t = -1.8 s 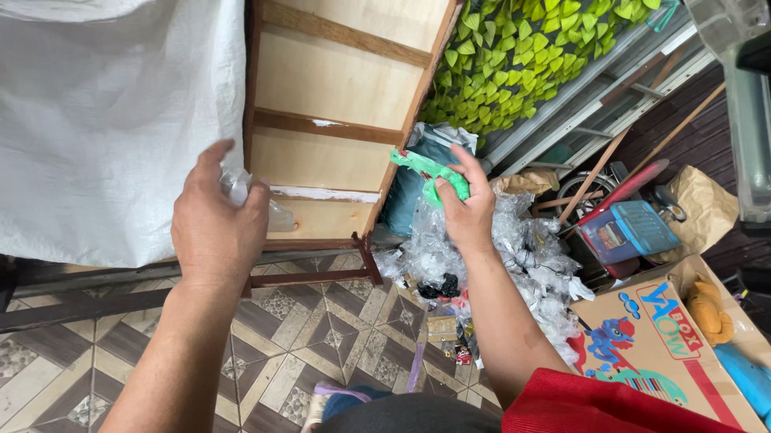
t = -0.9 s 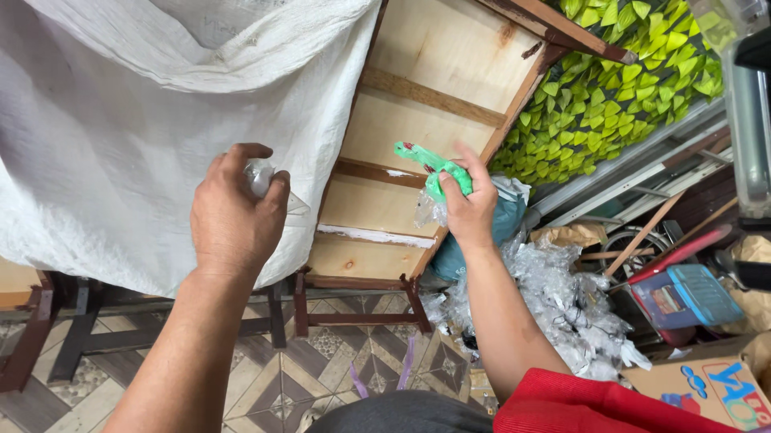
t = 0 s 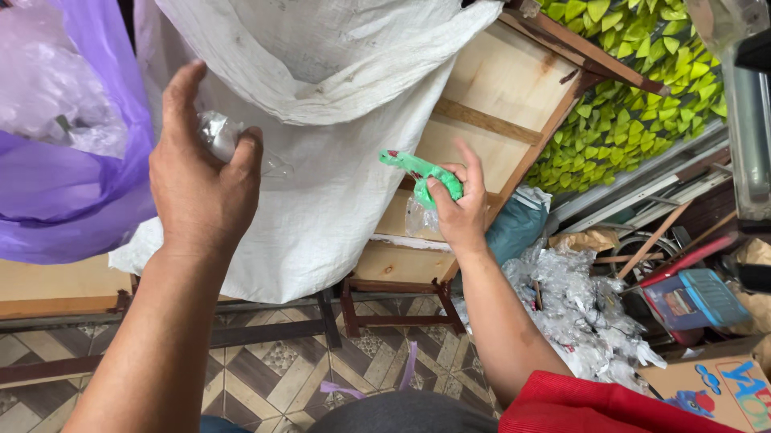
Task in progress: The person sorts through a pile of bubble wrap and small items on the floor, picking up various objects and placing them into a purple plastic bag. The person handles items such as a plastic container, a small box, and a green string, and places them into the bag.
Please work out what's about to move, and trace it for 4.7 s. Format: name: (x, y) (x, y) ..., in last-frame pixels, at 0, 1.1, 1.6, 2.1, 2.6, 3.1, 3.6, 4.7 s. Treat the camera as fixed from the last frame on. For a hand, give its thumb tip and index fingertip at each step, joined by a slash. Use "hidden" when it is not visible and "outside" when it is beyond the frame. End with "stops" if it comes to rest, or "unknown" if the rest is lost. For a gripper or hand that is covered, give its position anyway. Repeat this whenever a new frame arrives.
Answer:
crumpled green plastic bag with clear wrap: (425, 180) (228, 125) outside hidden hidden hidden hidden hidden
purple plastic bag: (70, 144) (70, 144) (70, 144) (146, 140) (145, 138) (80, 125) (80, 125) hidden
left hand: (248, 131)/(199, 65) (79, 47)/(96, 40) outside outside outside outside (244, 137)/(247, 105) (474, 249)/(475, 240)
right hand: (433, 182)/(454, 146) (231, 127)/(235, 107) outside (30, 2)/outside outside (22, 21)/outside (313, 188)/(328, 151) (567, 329)/(571, 315)

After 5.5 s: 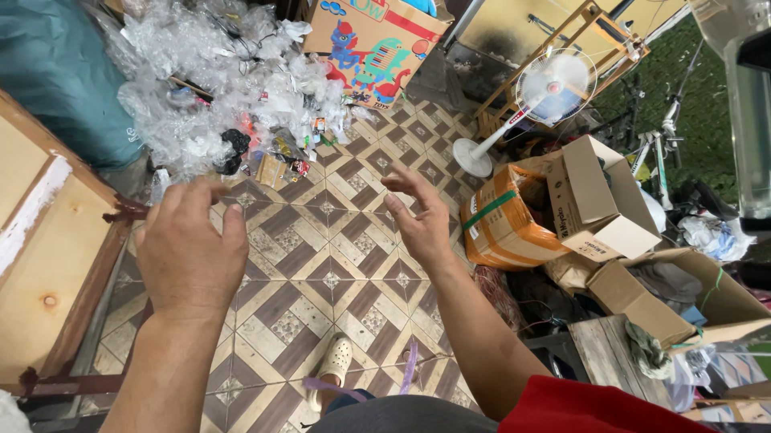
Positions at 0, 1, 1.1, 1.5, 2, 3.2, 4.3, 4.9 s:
flat clear package with brown cardboard: (272, 172) (272, 172) (272, 172) (272, 172) (272, 172) (272, 172) (272, 172) (234, 231)
left hand: (238, 212)/(218, 182) (305, 134)/(295, 120) (305, 128)/(289, 108) (293, 86)/(283, 80) (277, 48)/(269, 44) (279, 61)/(269, 57) (183, 161)/(174, 166) (158, 160)/(141, 165)
right hand: (384, 200)/(393, 170) (417, 119)/(414, 104) (418, 118)/(417, 97) (394, 87)/(391, 74) (375, 48)/(370, 38) (345, 37)/(337, 32) (266, 207)/(256, 205) (260, 212)/(265, 186)

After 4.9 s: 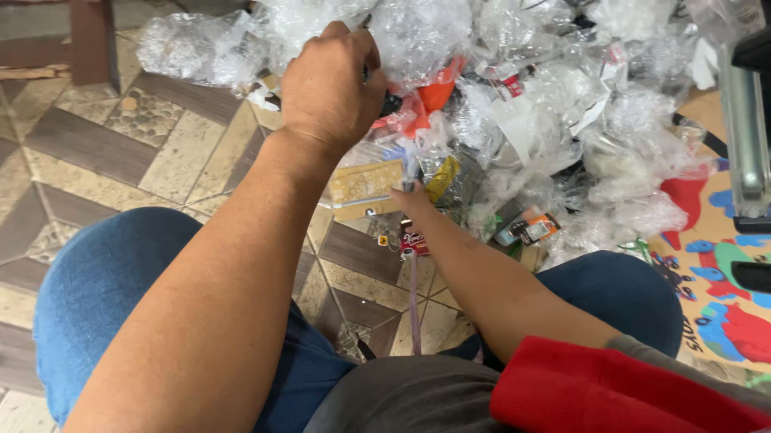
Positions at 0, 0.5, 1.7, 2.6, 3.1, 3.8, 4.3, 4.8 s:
flat clear package with brown cardboard: (365, 183) (384, 178) (377, 142) (372, 77) (371, 60) (353, 50) (396, 70) (425, 194)
clear plastic container with red sachet and black wrap: (428, 204) (428, 204) (428, 204) (392, 176) (402, 131) (460, 108) (503, 95) (605, 89)
left hand: (380, 78)/(369, 70) (372, 70)/(359, 60) (372, 106)/(368, 63) (347, 46)/(336, 10) (337, 29)/(325, 1) (339, 40)/(334, 23) (387, 72)/(398, 18) (452, 173)/(480, 115)
right hand: (389, 189)/(414, 183) (403, 179)/(424, 184) (414, 117)/(417, 93) (402, 203)/(405, 190) (405, 142)/(403, 130) (488, 106)/(497, 95) (538, 96)/(576, 60) (648, 87)/(656, 77)

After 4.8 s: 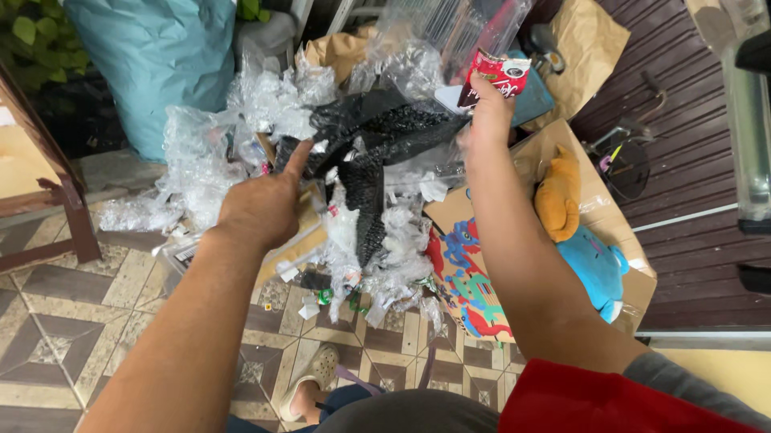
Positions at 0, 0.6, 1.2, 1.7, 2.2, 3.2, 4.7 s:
flat clear package with brown cardboard: (289, 238) (382, 176) (322, 117) (351, 139) (366, 166) (285, 148) outside
clear plastic container with red sachet and black wrap: (434, 84) (453, 99) (468, 143) (459, 189) (471, 175) (465, 146) (34, 174)
left hand: (286, 207)/(299, 137) (403, 160)/(387, 134) (402, 162)/(404, 167) (404, 190)/(401, 201) (361, 156)/(391, 110) (256, 159)/(246, 71) outside
right hand: (476, 73)/(482, 63) (485, 127)/(483, 124) (455, 187)/(444, 124) (438, 204)/(422, 163) (451, 175)/(468, 112) (470, 154)/(528, 97) (263, 121)/(286, 59)

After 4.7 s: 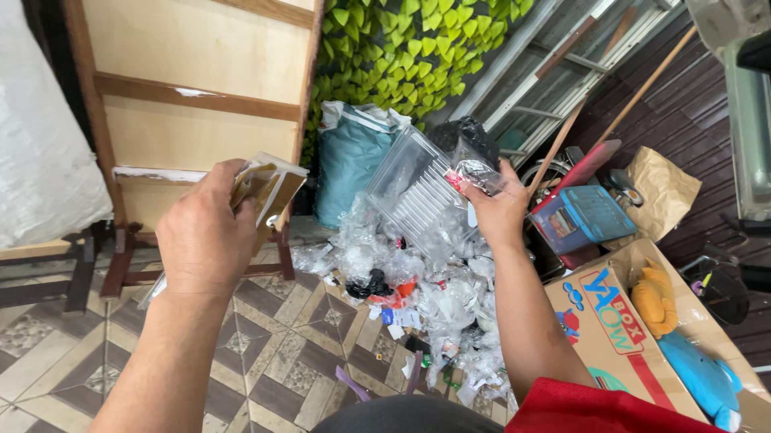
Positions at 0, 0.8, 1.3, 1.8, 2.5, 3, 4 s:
flat clear package with brown cardboard: (261, 198) (230, 250) (175, 174) (53, 137) outside outside hidden
clear plastic container with red sachet and black wrap: (431, 180) (287, 179) (345, 123) (237, 108) (131, 85) outside hidden
left hand: (251, 199)/(240, 152) (229, 212)/(212, 185) (158, 187)/(126, 100) (35, 154)/outside outside outside unknown
right hand: (460, 181)/(483, 150) (350, 194)/(350, 177) (387, 160)/(424, 152) (333, 161)/(378, 116) (280, 139)/(317, 107) (164, 113)/(204, 95) outside

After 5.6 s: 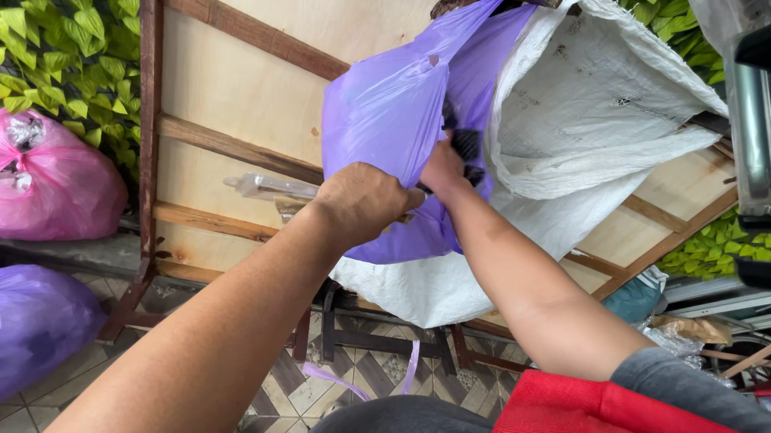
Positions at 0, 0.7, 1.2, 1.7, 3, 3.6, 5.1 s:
purple plastic bag: (404, 138) (402, 151) (375, 143) (390, 138) (385, 154) (385, 154) hidden
flat clear package with brown cardboard: (283, 196) (315, 100) (364, 121) (397, 135) (403, 169) (403, 169) hidden
clear plastic container with red sachet and black wrap: (460, 142) (432, 145) (432, 145) (432, 145) hidden hidden hidden
left hand: (385, 218)/(405, 202) (334, 46)/(333, 46) unknown
right hand: (412, 147)/(435, 125) (472, 149)/(498, 125) (410, 223)/(421, 187) (468, 206)/(484, 217) (507, 251)/(516, 239) (584, 325)/(602, 311) outside

